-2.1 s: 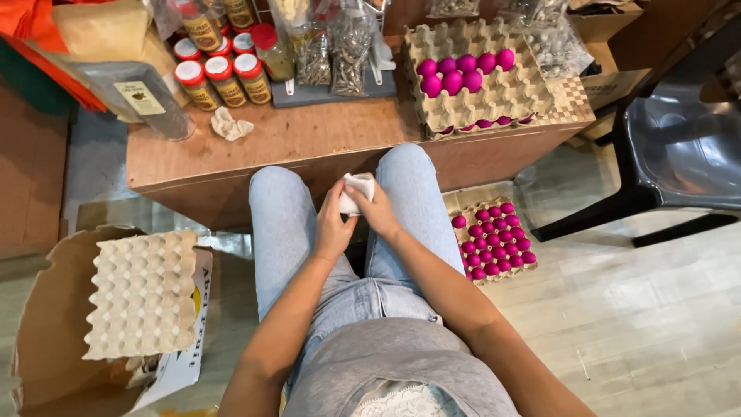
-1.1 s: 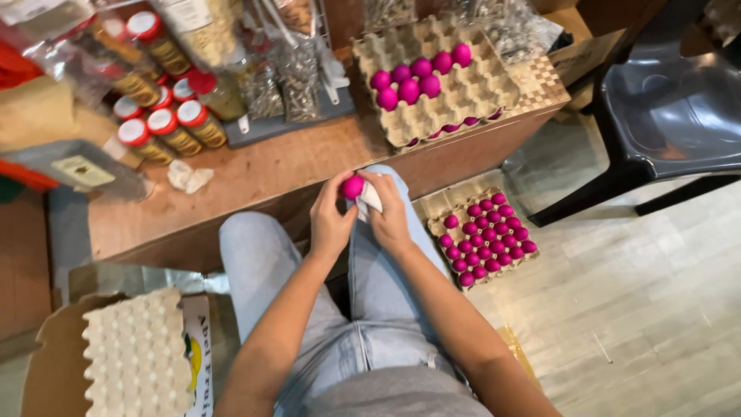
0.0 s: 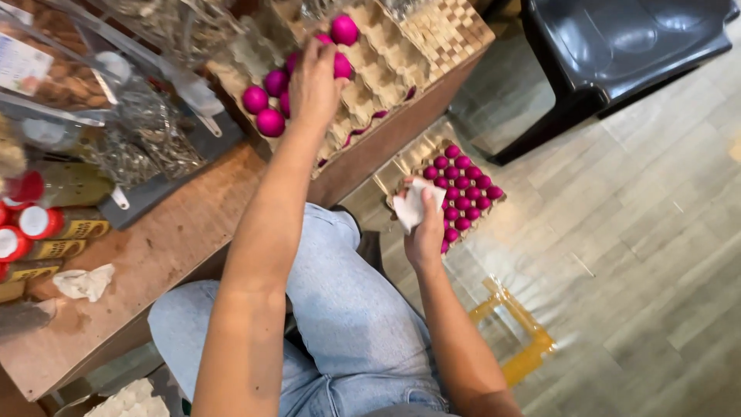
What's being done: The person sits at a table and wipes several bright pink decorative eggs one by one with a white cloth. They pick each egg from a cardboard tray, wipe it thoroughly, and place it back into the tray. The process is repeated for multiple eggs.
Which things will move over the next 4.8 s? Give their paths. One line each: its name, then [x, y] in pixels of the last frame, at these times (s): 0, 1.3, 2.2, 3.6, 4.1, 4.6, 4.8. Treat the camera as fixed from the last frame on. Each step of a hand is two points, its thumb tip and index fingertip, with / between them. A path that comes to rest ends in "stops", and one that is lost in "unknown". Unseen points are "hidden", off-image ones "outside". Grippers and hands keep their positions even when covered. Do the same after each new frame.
white cloth: [415, 203] [407, 199] [415, 169] [416, 151] [371, 205] [267, 351] [254, 352]
bright pink egg: [431, 173] [431, 173] [431, 173] [436, 164] [374, 220] [283, 341] [259, 379]
left hand: [348, 82]/[333, 49] [404, 193]/[397, 185] [401, 166]/[411, 163] [425, 156]/[422, 159] [390, 220]/[388, 210] [241, 383]/[237, 352] outside
right hand: [425, 190]/[408, 181] [422, 197]/[425, 202] [429, 176]/[436, 161] [431, 158]/[450, 152] [403, 182]/[389, 171] [273, 312]/[236, 303] [264, 330]/[237, 350]

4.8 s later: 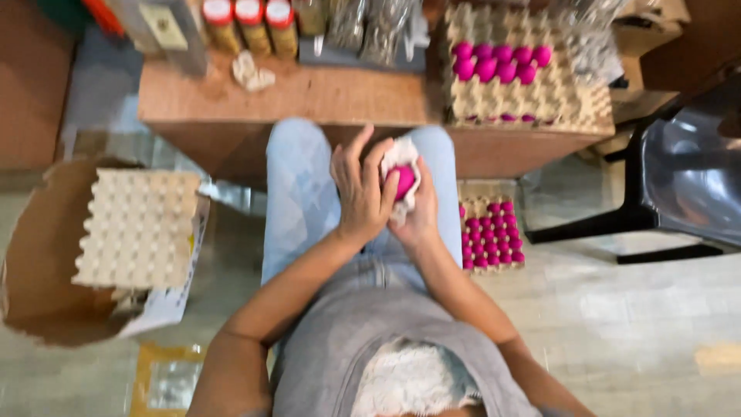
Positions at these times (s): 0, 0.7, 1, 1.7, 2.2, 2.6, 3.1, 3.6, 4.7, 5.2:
white cloth: [402, 168] [354, 181] [380, 204] [395, 218] [373, 201] [395, 218] [398, 217] [384, 207] [388, 175] [378, 176]
bright pink egg: [402, 181] [357, 203] [367, 196] [377, 207] [377, 206] [377, 205] [385, 211] [365, 212] [376, 188] [368, 186]
left hand: [395, 175]/[393, 147] [359, 215]/[358, 183] [368, 205]/[364, 180] [378, 223]/[371, 200] [382, 210]/[367, 185] [388, 211]/[365, 184] [384, 225]/[389, 199] [384, 216]/[376, 194] [379, 199]/[383, 171] [372, 193]/[375, 162]
right hand: [422, 158]/[394, 158] [368, 190]/[350, 161] [384, 184]/[373, 176] [391, 191]/[375, 186] [375, 192]/[368, 167] [391, 190]/[376, 171] [407, 188]/[375, 184] [378, 204]/[379, 175] [385, 183]/[383, 162] [373, 168]/[367, 154]

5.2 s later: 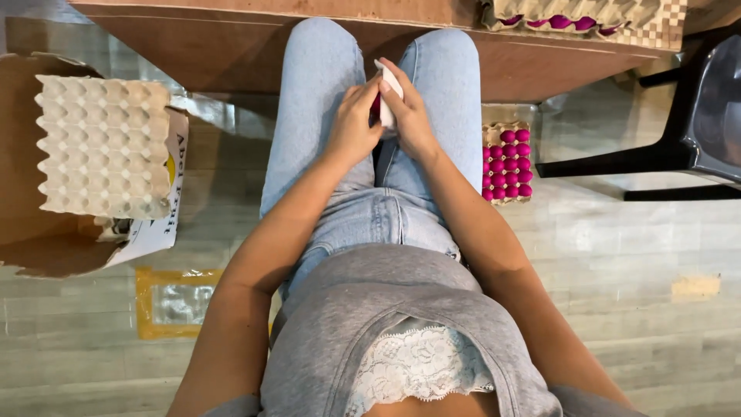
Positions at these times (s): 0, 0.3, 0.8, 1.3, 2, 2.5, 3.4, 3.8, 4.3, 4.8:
white cloth: [389, 93] [386, 94] [381, 106] [389, 90] [391, 96] [384, 102] [399, 82] [382, 91] [394, 82] [399, 81]
left hand: [379, 115]/[386, 74] [382, 118]/[370, 60] [384, 118]/[367, 55] [378, 122]/[381, 81] [381, 113]/[378, 80] [374, 108]/[372, 62] [387, 111]/[379, 77] [375, 111]/[380, 79] [377, 112]/[384, 74] [379, 112]/[378, 73]
right hand: [383, 82]/[376, 62] [385, 83]/[374, 64] [372, 84]/[368, 90] [389, 67]/[389, 92] [393, 67]/[385, 93] [376, 75]/[367, 86] [401, 65]/[389, 89] [375, 76]/[365, 85] [388, 67]/[377, 87] [401, 64]/[383, 89]

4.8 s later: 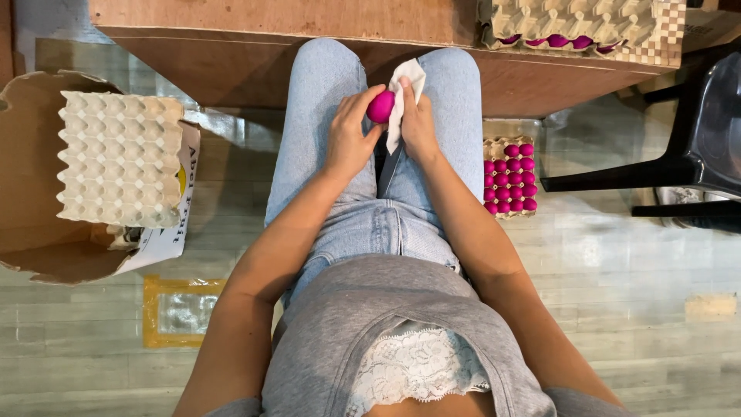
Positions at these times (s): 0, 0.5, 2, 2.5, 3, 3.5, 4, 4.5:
left hand: [383, 124]/[382, 87] [385, 121]/[381, 91] [379, 124]/[376, 93] [392, 130]/[391, 97] [392, 124]/[387, 92] [386, 124]/[387, 92] [388, 121]/[394, 90] [387, 127]/[374, 75]
right hand: [405, 79]/[388, 103] [390, 85]/[374, 102] [392, 87]/[383, 96] [397, 81]/[375, 87] [395, 82]/[387, 100] [394, 84]/[383, 99] [402, 80]/[386, 94] [401, 79]/[385, 96]

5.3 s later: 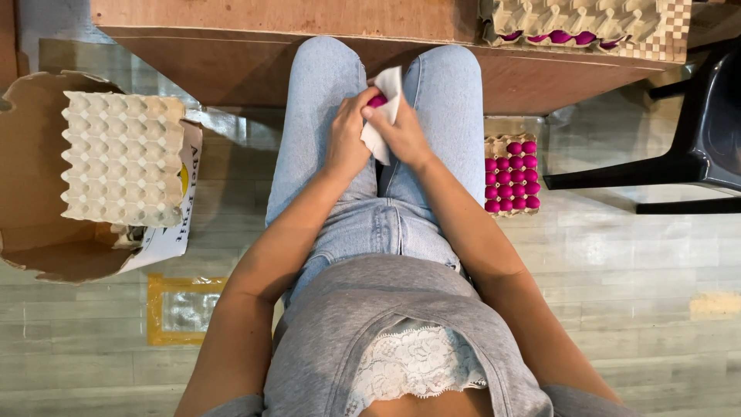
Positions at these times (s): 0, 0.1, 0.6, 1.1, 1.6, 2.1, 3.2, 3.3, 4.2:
white cloth: [383, 112] [385, 109] [401, 95] [388, 111] [439, 91] [558, 69] [583, 52] [559, 62] [512, 88]
bright pink egg: [376, 102] [380, 101] [377, 105] [371, 101] [424, 63] [537, 50] hidden hidden hidden
left hand: [380, 120]/[378, 92] [379, 120]/[380, 91] [394, 115]/[377, 90] [372, 84]/[378, 94] [408, 55]/[420, 42] [407, 68]/[408, 69] [488, 71]/[484, 42] [527, 84]/[519, 45] [525, 83]/[502, 82]
right hand: [362, 101]/[371, 91] [364, 99]/[371, 87] [390, 82]/[381, 85] [381, 98]/[381, 81] [442, 57]/[424, 64] [580, 39]/[556, 23] [598, 25]/[581, 41] [591, 33]/[570, 50] [466, 180]/[465, 180]

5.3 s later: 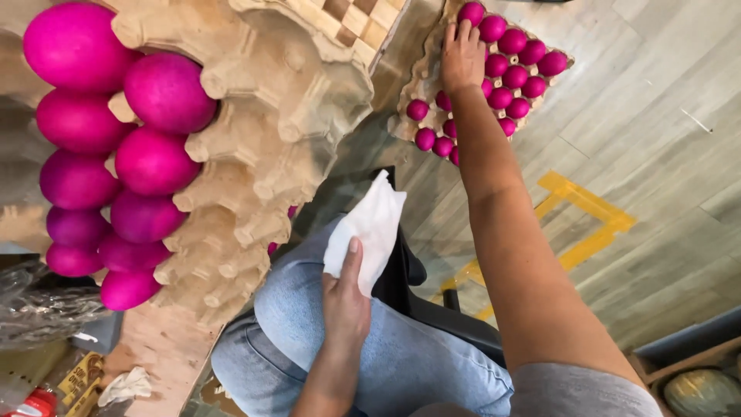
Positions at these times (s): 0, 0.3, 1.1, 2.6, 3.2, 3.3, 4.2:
white cloth: [367, 231] [365, 223] [359, 254] outside outside outside outside
bright pink egg: hidden hidden [450, 150] outside hidden hidden hidden
left hand: [356, 241]/[358, 227] [350, 238]/[346, 223] [357, 253]/[350, 244] outside outside outside outside
right hand: [455, 44]/[455, 22] [458, 39]/[453, 17] [434, 157]/[464, 138] outside outside outside outside

